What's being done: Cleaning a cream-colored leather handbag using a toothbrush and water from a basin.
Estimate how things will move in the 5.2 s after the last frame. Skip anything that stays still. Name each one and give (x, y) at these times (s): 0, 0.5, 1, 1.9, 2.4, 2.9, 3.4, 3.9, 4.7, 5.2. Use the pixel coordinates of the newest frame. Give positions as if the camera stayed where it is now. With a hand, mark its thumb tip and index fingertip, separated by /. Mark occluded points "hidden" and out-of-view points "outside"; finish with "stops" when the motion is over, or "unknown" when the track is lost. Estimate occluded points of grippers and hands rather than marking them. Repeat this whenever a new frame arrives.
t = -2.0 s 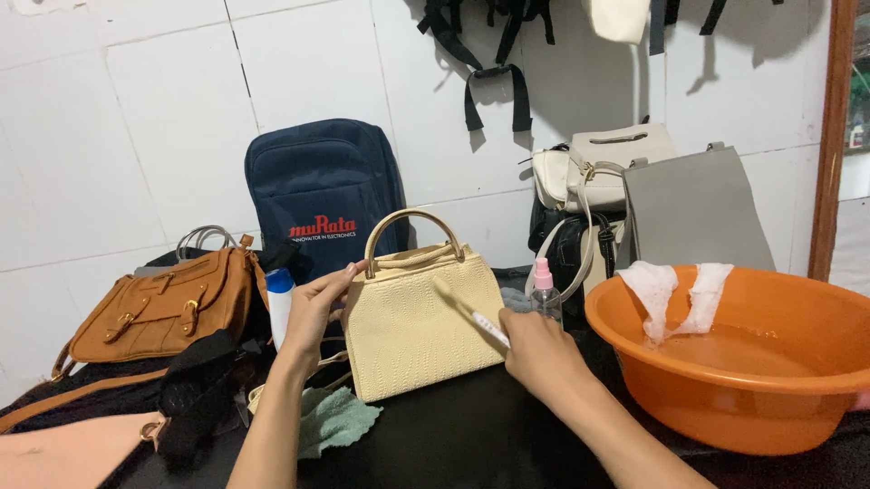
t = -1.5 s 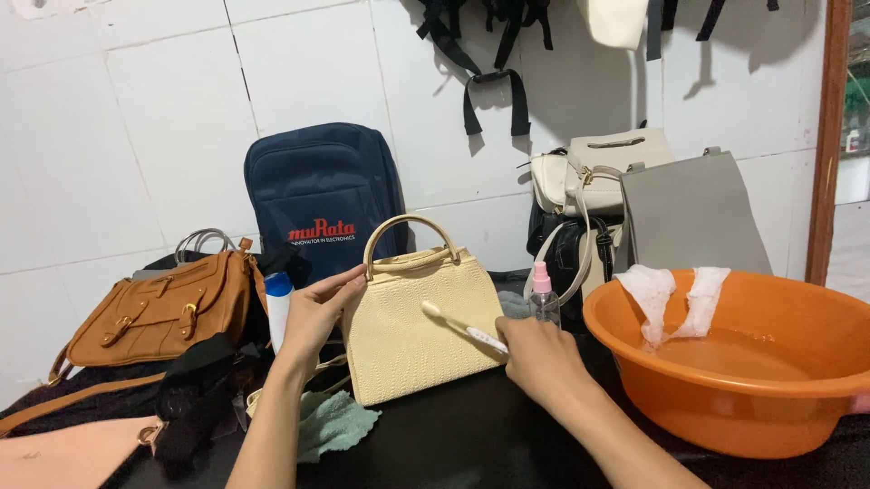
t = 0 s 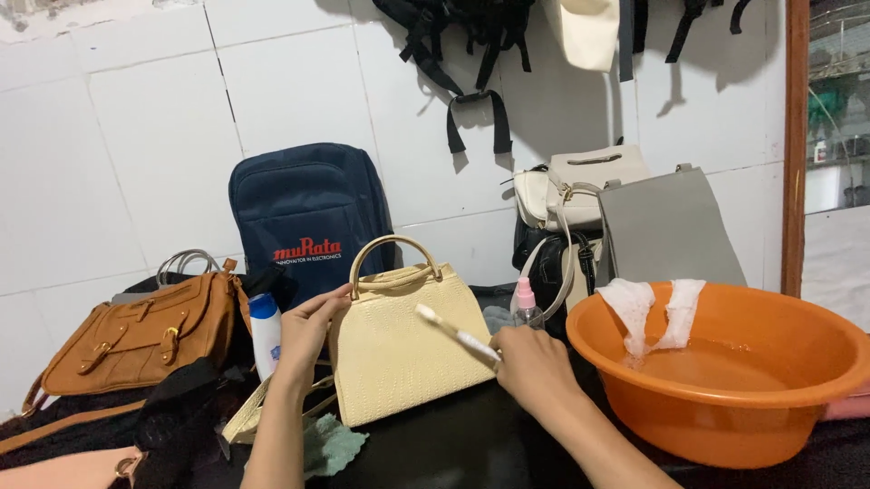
white toothbrush: (469, 340) (469, 345) (505, 306) (740, 288) (685, 345) (581, 250) (482, 355) (485, 354) (491, 378) (497, 373)
right hand: (504, 363)/(496, 360) (500, 367)/(491, 354) (524, 333)/(530, 322) (760, 283)/(786, 293) (706, 332)/(713, 349) (599, 253)/(604, 253) (511, 373)/(513, 372) (509, 378)/(512, 371) (525, 391)/(521, 387) (529, 394)/(526, 390)

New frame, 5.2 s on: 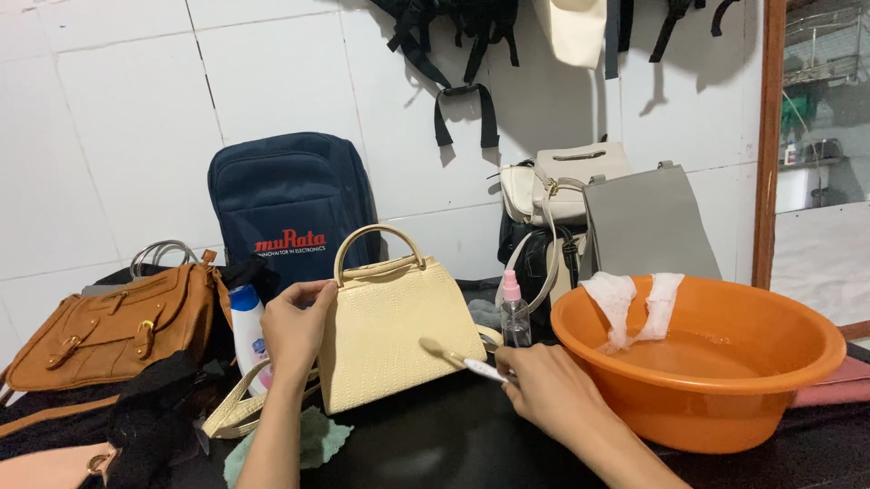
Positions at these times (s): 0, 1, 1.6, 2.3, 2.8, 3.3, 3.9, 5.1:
white toothbrush: (478, 367) (488, 358) (496, 362) (500, 368) (487, 391) (495, 390) (507, 395) (474, 331)
right hand: (510, 387)/(506, 383) (514, 382)/(508, 375) (516, 387)/(520, 382) (520, 393)/(520, 388) (507, 415)/(508, 412) (516, 412)/(519, 414) (522, 418)/(530, 422) (489, 352)/(487, 345)

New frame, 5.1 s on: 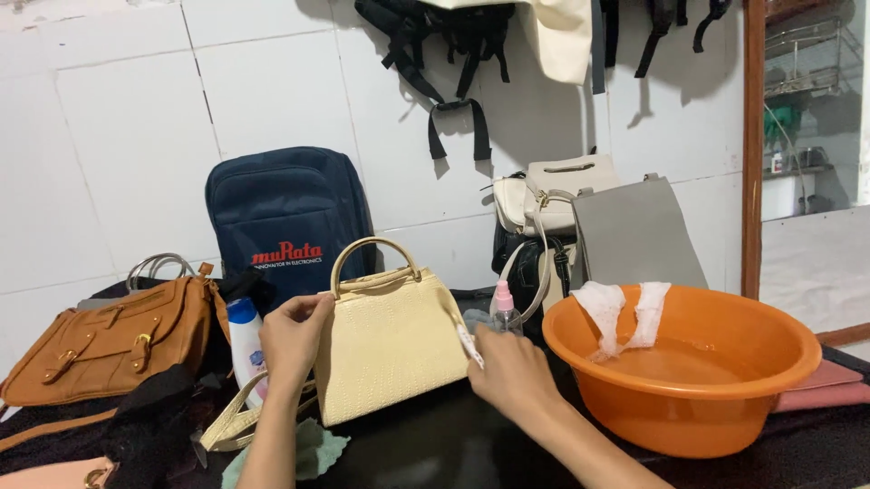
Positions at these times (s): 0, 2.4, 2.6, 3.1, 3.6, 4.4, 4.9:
white toothbrush: (468, 341) (438, 342) (452, 338) (443, 356) (457, 346) (457, 363) (441, 370)
left hand: (330, 296)/(331, 300) outside (362, 409)/(347, 407) (308, 307)/(313, 325) (311, 325)/(313, 321) stops
right hand: (482, 361)/(480, 354) (452, 368)/(460, 360) (459, 363)/(466, 357) (448, 377)/(458, 373) (465, 377)/(469, 370) (472, 388)/(476, 380) (458, 399)/(461, 390)

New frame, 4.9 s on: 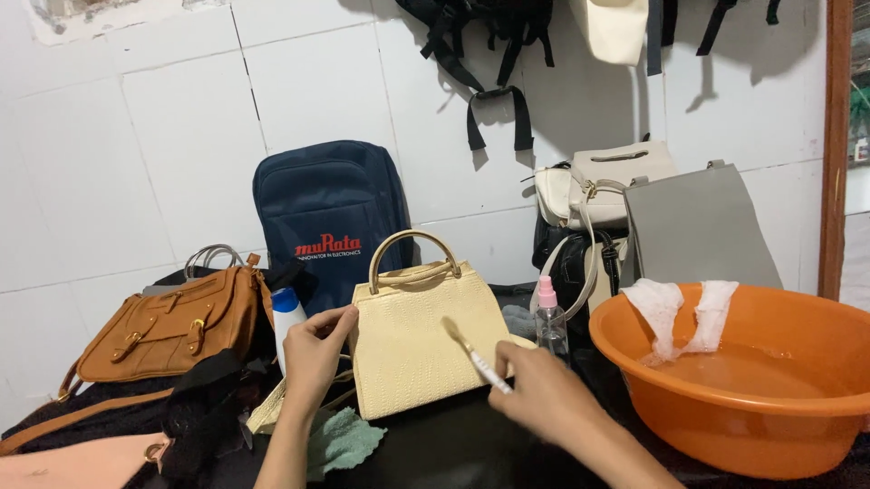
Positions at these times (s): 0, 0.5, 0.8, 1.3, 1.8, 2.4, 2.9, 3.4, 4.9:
white toothbrush: (484, 367) (516, 348) (484, 371) (485, 378) (520, 365) (499, 382) (488, 381) (488, 380) (483, 356)
right hand: (501, 398)/(505, 388) (522, 380)/(531, 373) (500, 402)/(508, 392) (505, 410)/(512, 397) (521, 398)/(536, 383) (508, 418)/(514, 401) (508, 412)/(515, 398) (509, 414)/(513, 402) (503, 375)/(505, 368)

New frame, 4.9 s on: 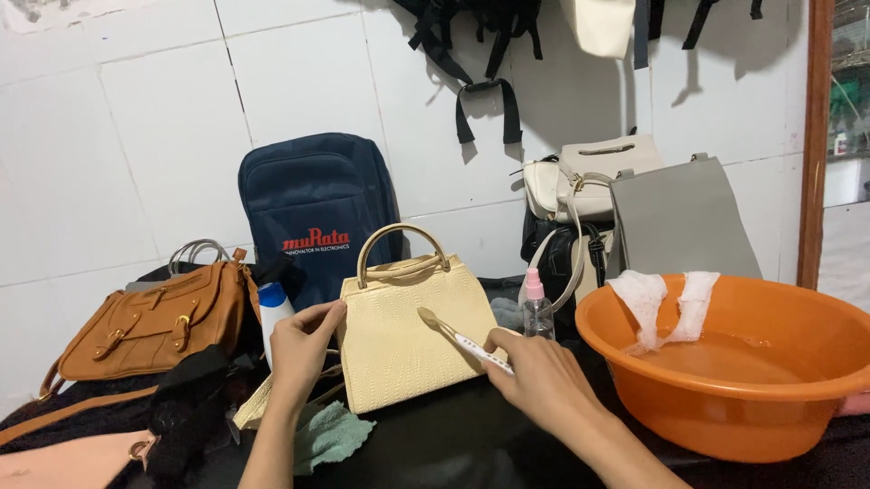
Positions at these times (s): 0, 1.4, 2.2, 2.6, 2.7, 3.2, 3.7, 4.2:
white toothbrush: (472, 348) (459, 386) (493, 382) (508, 389) (545, 371) (525, 396) (549, 389) (544, 396)
right hand: (491, 366)/(494, 360) (495, 397)/(476, 373) (521, 403)/(505, 386) (538, 413)/(524, 397) (554, 402)/(546, 394) (547, 418)/(536, 403) (562, 414)/(561, 399) (554, 423)/(547, 411)

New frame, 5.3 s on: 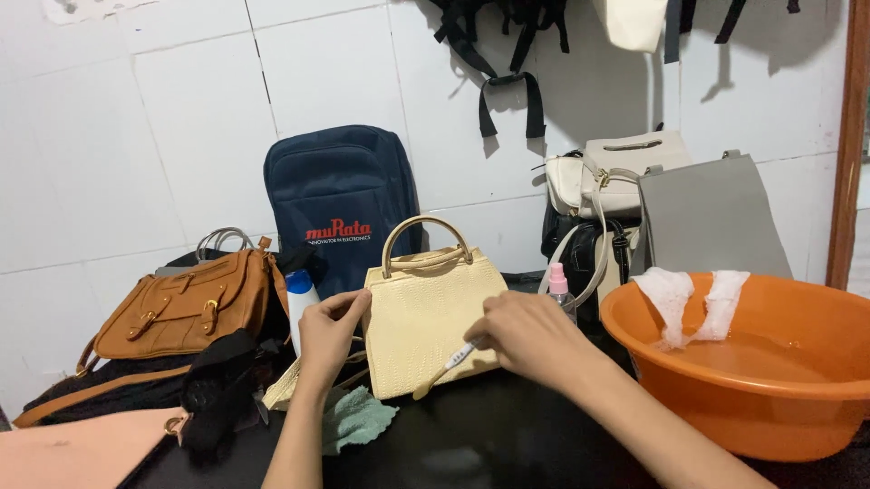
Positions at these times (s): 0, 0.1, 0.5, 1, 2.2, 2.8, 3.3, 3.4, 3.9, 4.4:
white toothbrush: (459, 356) (441, 353) (461, 321) (482, 277) (456, 295) (473, 302) (452, 311) (443, 317) (454, 307) (476, 301)
right hand: (483, 344)/(476, 345) (461, 338)/(464, 344) (470, 303)/(472, 301) (484, 281)/(484, 277) (486, 283)/(476, 282) (500, 320)/(495, 305) (476, 337)/(467, 320) (469, 338)/(460, 317) (480, 332)/(471, 311) (501, 324)/(506, 339)

